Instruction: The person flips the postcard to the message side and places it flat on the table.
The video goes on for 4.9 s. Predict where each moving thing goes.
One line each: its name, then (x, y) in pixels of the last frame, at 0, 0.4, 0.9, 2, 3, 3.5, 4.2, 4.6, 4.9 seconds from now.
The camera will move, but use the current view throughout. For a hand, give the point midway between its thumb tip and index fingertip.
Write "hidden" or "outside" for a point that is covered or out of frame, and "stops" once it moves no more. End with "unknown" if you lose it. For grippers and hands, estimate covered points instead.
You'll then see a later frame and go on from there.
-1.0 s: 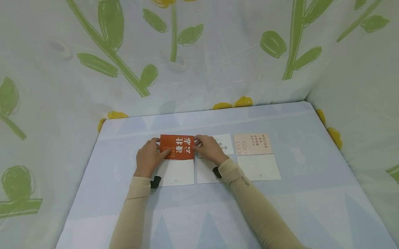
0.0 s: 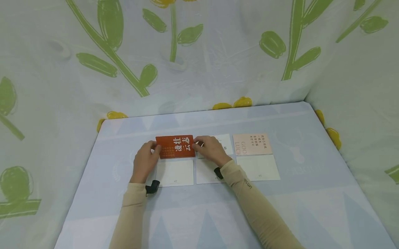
left hand: (157, 146) (157, 147) (159, 148) (159, 149) (160, 153) (160, 152) (159, 150) (163, 148) (169, 148)
right hand: (190, 146) (191, 143) (193, 143) (190, 145) (190, 150) (190, 150) (195, 147) (206, 143) (214, 140)

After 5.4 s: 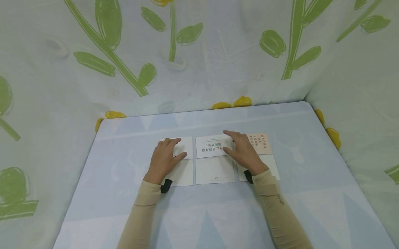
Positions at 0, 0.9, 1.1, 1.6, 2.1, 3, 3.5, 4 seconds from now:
left hand: (181, 147) (194, 145) (196, 145) stops
right hand: (223, 140) (229, 142) (228, 143) (224, 142) (222, 143) (225, 139) (228, 137) (231, 140)

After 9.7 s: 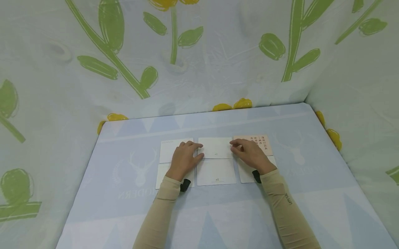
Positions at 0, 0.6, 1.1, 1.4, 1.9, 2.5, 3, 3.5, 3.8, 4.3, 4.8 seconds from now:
left hand: (201, 151) (201, 154) (203, 149) (209, 148) (219, 145) (231, 144) (237, 144) stops
right hand: (229, 147) (228, 147) (241, 143) (252, 141) (269, 144) (276, 146) (273, 143) (268, 143) stops

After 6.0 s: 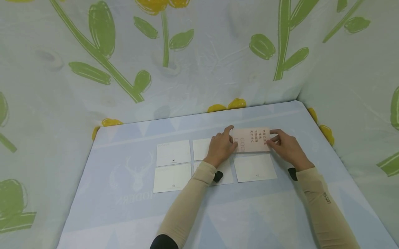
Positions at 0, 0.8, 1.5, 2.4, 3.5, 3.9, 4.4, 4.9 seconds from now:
left hand: (234, 135) (232, 136) (233, 136) (232, 136) (234, 142) (234, 145) stops

